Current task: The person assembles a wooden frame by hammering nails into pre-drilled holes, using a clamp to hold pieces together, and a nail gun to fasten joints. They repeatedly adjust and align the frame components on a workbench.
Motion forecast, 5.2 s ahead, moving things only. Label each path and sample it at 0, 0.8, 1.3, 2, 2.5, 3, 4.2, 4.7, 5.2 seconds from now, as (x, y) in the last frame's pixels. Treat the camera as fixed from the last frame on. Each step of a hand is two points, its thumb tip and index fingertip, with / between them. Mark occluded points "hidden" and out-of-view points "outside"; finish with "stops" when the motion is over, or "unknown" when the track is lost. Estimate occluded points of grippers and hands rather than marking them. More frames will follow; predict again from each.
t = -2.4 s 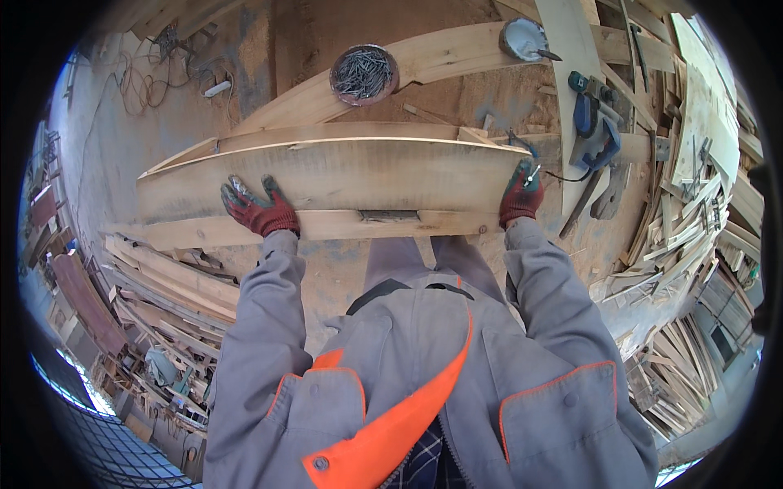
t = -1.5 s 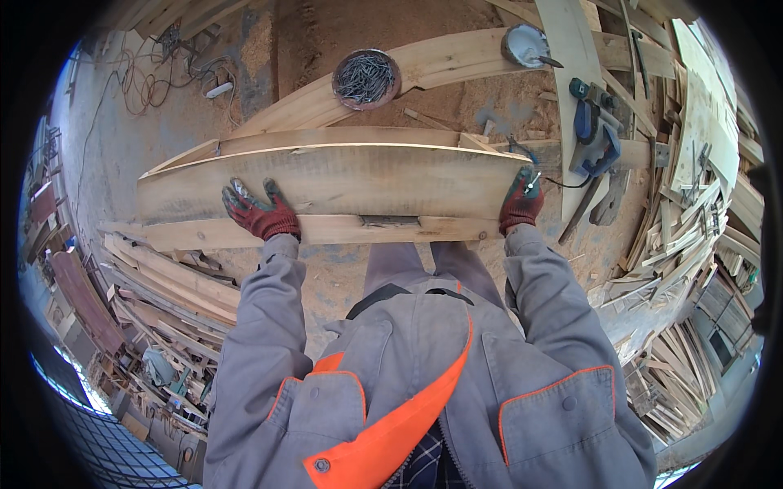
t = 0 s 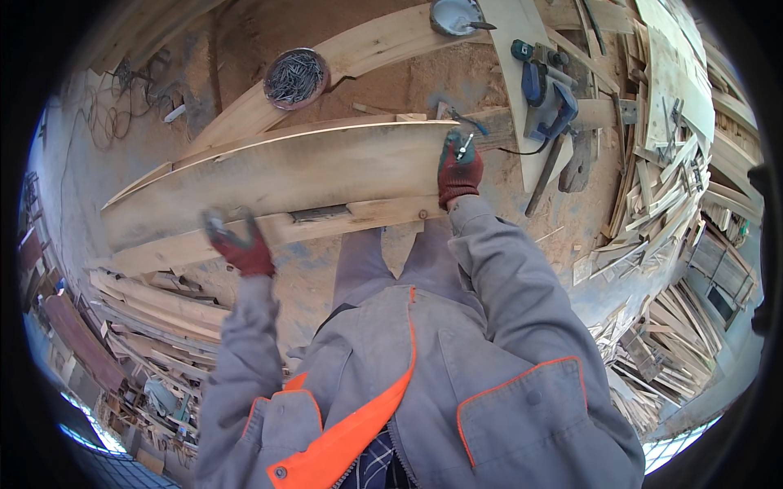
long thin plywood panel: (284, 172) (289, 188) (290, 195) (288, 200) (290, 200) (290, 195) (269, 184) stops
white marking pen: (466, 145) (454, 161) (456, 166) (459, 167) (460, 167) (458, 166) (467, 153) (470, 151) (471, 149)
left hand: (256, 216)/(228, 209) (413, 232)/(410, 234) (412, 239)/(418, 244) (414, 254)/(417, 253) (416, 250)/(421, 250) (417, 240)/(422, 241) (347, 181)/(329, 152) stops
right hand: (447, 142)/(452, 139) (435, 162)/(445, 146) (437, 167)/(444, 156) (440, 170)/(445, 158) (441, 174)/(444, 162) (441, 167)/(446, 159) (448, 152)/(454, 149) (453, 150)/(458, 149) (455, 146)/(458, 148)

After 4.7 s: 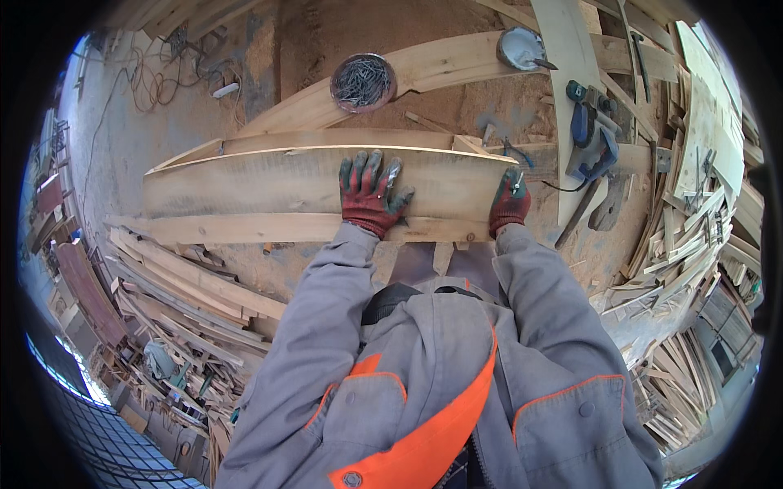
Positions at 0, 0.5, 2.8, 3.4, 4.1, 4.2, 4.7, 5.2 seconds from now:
long thin plywood panel: (328, 181) (328, 181) (327, 180) (327, 181) (328, 181) (329, 181) (346, 183) (367, 180)
white marking pen: (517, 182) (518, 180) (518, 179) (517, 179) (518, 179) (518, 179) (507, 182) (496, 188)
right hand: (502, 179)/(506, 179) (504, 175)/(507, 177) (504, 174)/(506, 176) (502, 175)/(506, 178) (502, 175)/(506, 178) (501, 175)/(505, 179) (490, 177)/(496, 176) (474, 185)/(488, 177)

